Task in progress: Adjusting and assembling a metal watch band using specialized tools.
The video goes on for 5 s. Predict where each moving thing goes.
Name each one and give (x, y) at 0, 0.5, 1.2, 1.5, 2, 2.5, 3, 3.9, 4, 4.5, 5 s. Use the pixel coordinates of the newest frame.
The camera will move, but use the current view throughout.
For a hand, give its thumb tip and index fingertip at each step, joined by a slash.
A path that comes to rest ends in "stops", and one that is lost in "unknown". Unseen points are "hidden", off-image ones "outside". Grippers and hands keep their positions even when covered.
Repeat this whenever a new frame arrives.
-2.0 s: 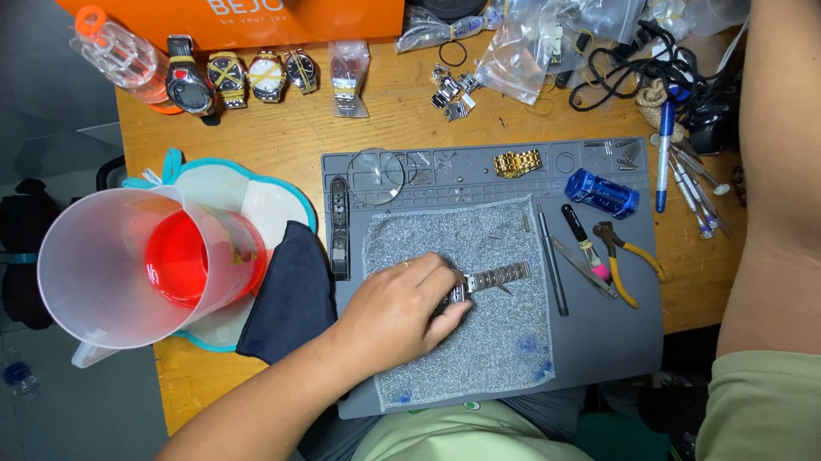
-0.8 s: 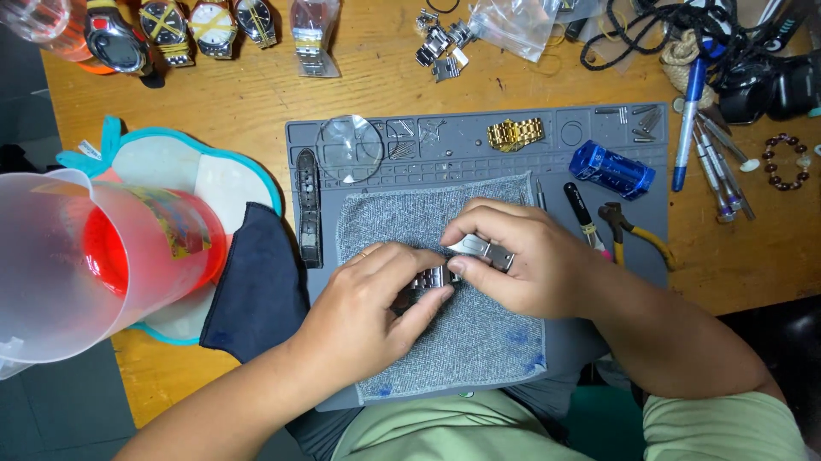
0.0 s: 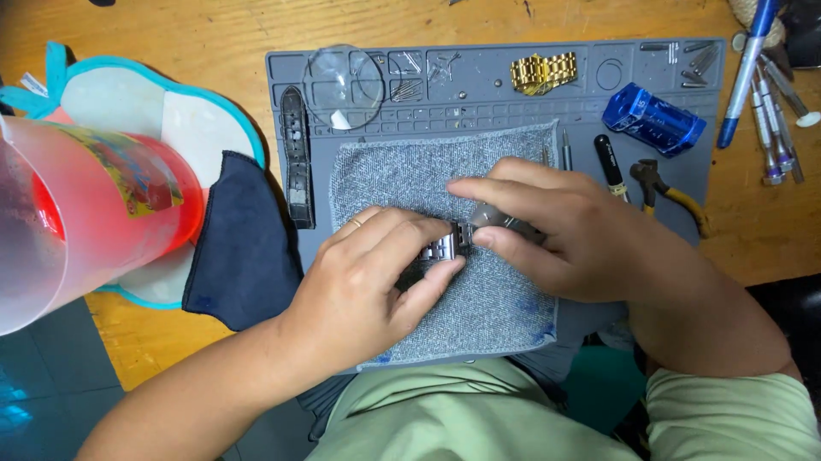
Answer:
silver metal-band wristwatch: (436, 250) (438, 245) (434, 241) (431, 235) (424, 230) (422, 231) (429, 231) (424, 233) (412, 235) (413, 249) (418, 253)
silver folding watch clasp: (503, 222) (501, 226) (495, 235) (492, 234) (500, 227) (495, 235) (488, 231) (494, 230) (492, 230) (492, 248) (486, 251)
left hand: (452, 265)/(443, 240) (452, 260)/(451, 227) (451, 256)/(445, 225) (440, 251)/(446, 212) (424, 252)/(435, 202) (424, 254)/(438, 213) (433, 252)/(446, 213) (434, 245)/(446, 221) (433, 247)/(443, 225) (439, 262)/(446, 219) (432, 271)/(442, 222)
right hand: (487, 239)/(453, 191) (483, 252)/(474, 212) (482, 261)/(472, 233) (483, 256)/(470, 230) (486, 250)/(473, 219) (487, 257)/(468, 227) (479, 257)/(467, 222) (482, 252)/(468, 221) (481, 253)/(466, 222) (466, 259)/(459, 239) (467, 271)/(460, 250)

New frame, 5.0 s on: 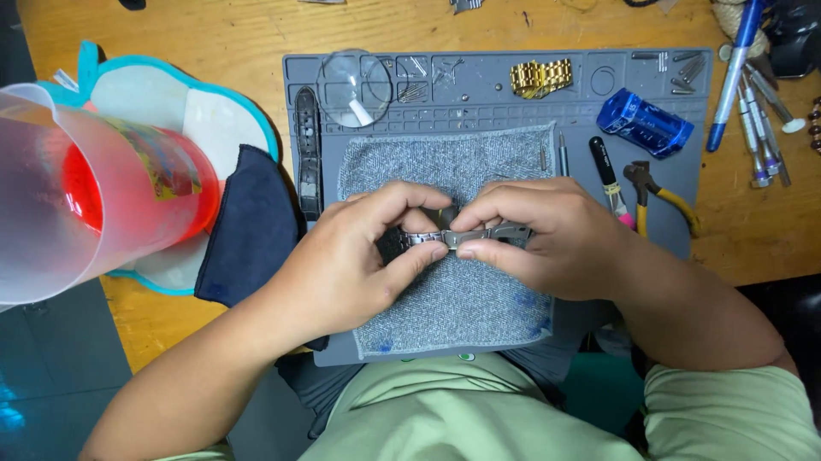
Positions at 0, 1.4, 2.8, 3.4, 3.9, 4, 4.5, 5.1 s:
silver metal-band wristwatch: (421, 236) (418, 223) (414, 221) (418, 225) (419, 222) (417, 222) (407, 222) (396, 221)
silver folding watch clasp: (485, 236) (473, 226) (464, 234) (469, 225) (472, 220) (471, 220) (465, 225) (460, 225)
left hand: (434, 253)/(444, 207) (431, 249)/(442, 183) (427, 239)/(441, 189) (440, 254)/(432, 216) (436, 243)/(431, 213) (435, 243)/(434, 211) (426, 231)/(438, 228) (425, 224)/(434, 235)
right hand: (467, 255)/(461, 234) (470, 249)/(454, 220) (445, 256)/(445, 224) (451, 246)/(448, 218) (452, 243)/(452, 211) (454, 244)/(451, 211) (449, 244)/(448, 216) (443, 241)/(443, 212)

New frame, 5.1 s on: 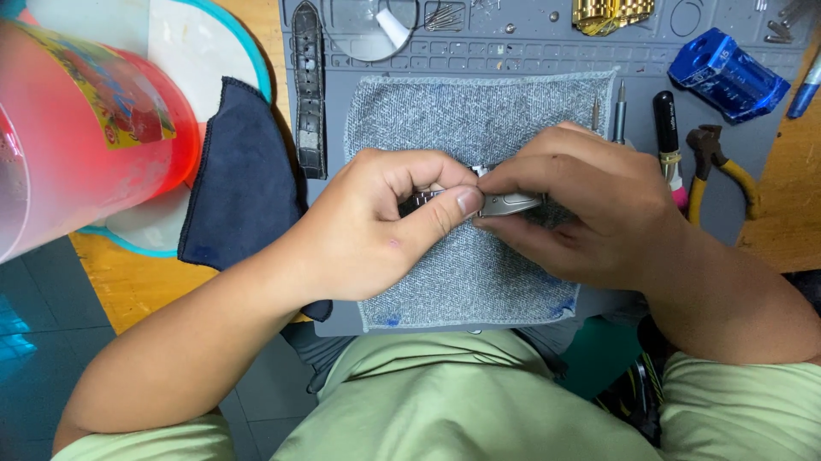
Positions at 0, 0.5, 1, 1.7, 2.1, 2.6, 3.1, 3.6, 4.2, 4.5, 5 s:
silver metal-band wristwatch: (432, 196) (423, 191) (419, 191) (425, 186) (489, 186) (490, 201) (484, 220) (486, 225) (471, 218) (457, 209) (448, 195)
silver folding watch clasp: (509, 204) (499, 191) (500, 188) (491, 187) (511, 183) (520, 196) (517, 207) (516, 211) (513, 208) (503, 196) (515, 188)
dark gray spring bar tool: (620, 118) (620, 118) (620, 118) (620, 118) (620, 118) (620, 118) outside (751, 227) outside outside (606, 222)
left hand: (469, 202)/(478, 216) (468, 194)/(479, 213) (465, 192)/(475, 211) (463, 190)/(475, 209) (470, 189)/(481, 204) (478, 198)/(485, 220) (477, 202)/(481, 235) (480, 204)/(482, 242) (474, 210)/(481, 229) (472, 204)/(483, 223) (474, 193)/(485, 213)
right hand: (484, 221)/(491, 187) (496, 208)/(499, 208) (493, 209)/(488, 209) (503, 208)/(522, 185) (790, 161)/(802, 129) (639, 209)/(660, 175) outside (677, 195)/(680, 195) (597, 205)/(614, 142) (596, 243)/(616, 206) (508, 223)/(551, 162)

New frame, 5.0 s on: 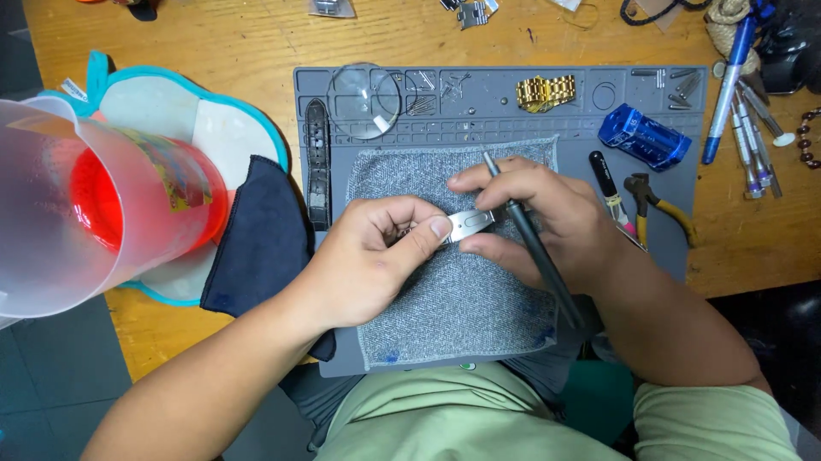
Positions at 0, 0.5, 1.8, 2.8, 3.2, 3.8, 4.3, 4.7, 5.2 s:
dark gray spring bar tool: (532, 241) (537, 258) (534, 261) (532, 258) (522, 258) stops
left hand: (442, 230)/(453, 245) (443, 231)/(449, 252) (445, 230)/(455, 236) (452, 264)/(453, 201) (452, 264)/(449, 185) (455, 256)/(450, 181) (454, 253)/(451, 182) (453, 254)/(451, 186) (456, 260)/(445, 252)
right hand: (469, 251)/(490, 203) (471, 253)/(493, 234) (473, 254)/(490, 241) (470, 257)/(484, 240) (470, 261)/(474, 249) stops

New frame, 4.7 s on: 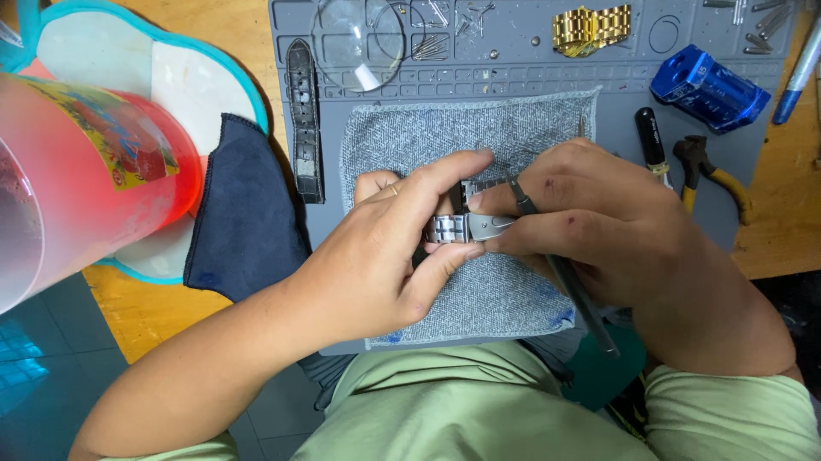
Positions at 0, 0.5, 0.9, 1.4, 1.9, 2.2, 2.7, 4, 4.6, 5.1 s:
silver metal-band wristwatch: (449, 227) (438, 228) (434, 221) (420, 217) (410, 201) (434, 205) (434, 206) (411, 203) stops
silver folding watch clasp: (491, 227) (492, 229) (493, 227) (489, 223) (474, 195) (468, 174) (467, 173) (474, 198) (481, 210) (481, 210)
dark gray spring bar tool: (562, 265) (564, 267) (563, 265) (556, 259) (646, 245) (637, 299) (578, 299) (572, 237) (567, 239) (564, 241)
left hand: (475, 249)/(479, 163) (479, 261)/(466, 251) (456, 240)/(465, 231) (456, 223)/(465, 229) (439, 201)/(450, 217) (422, 183)/(440, 195) (422, 182)/(442, 198) (444, 204)/(451, 222) stops
right hand: (497, 256)/(505, 246) (501, 256)/(507, 251) (497, 254)/(509, 249) (487, 252)/(505, 248) (553, 227)/(552, 169) (508, 242)/(507, 241) (478, 254)/(483, 245) (480, 246)/(507, 195) (481, 238)/(510, 225) (476, 234)/(505, 221)

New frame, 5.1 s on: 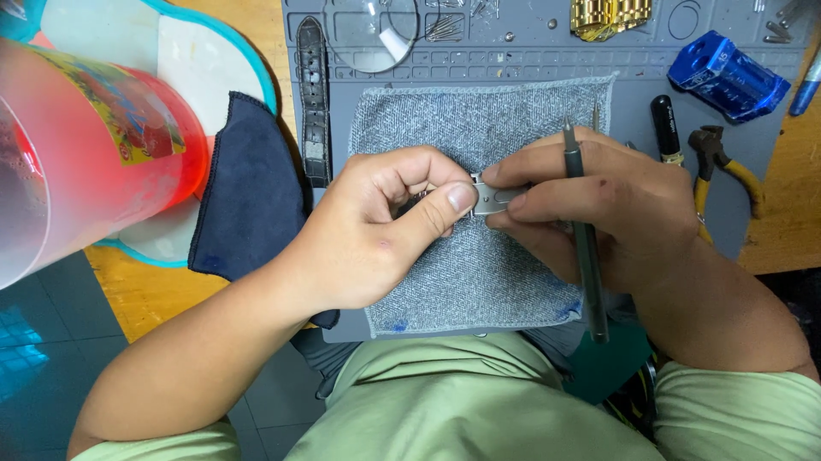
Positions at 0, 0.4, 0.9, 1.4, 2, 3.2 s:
silver metal-band wristwatch: (431, 195) (432, 198) (460, 205) (474, 199) (481, 199) (450, 196)
silver folding watch clasp: (498, 200) (494, 203) (503, 203) (506, 202) (508, 201) (505, 216)
left hand: (466, 197)/(469, 216) (474, 204)/(478, 213) (468, 223)/(491, 193) (448, 219)/(489, 152) (457, 215)/(493, 148) (481, 216)/(498, 220)
right hand: (491, 225)/(523, 212) (483, 232)/(513, 212) (492, 228)/(512, 221) (489, 229)/(519, 214) (492, 225)/(518, 210) (491, 240)/(509, 236)

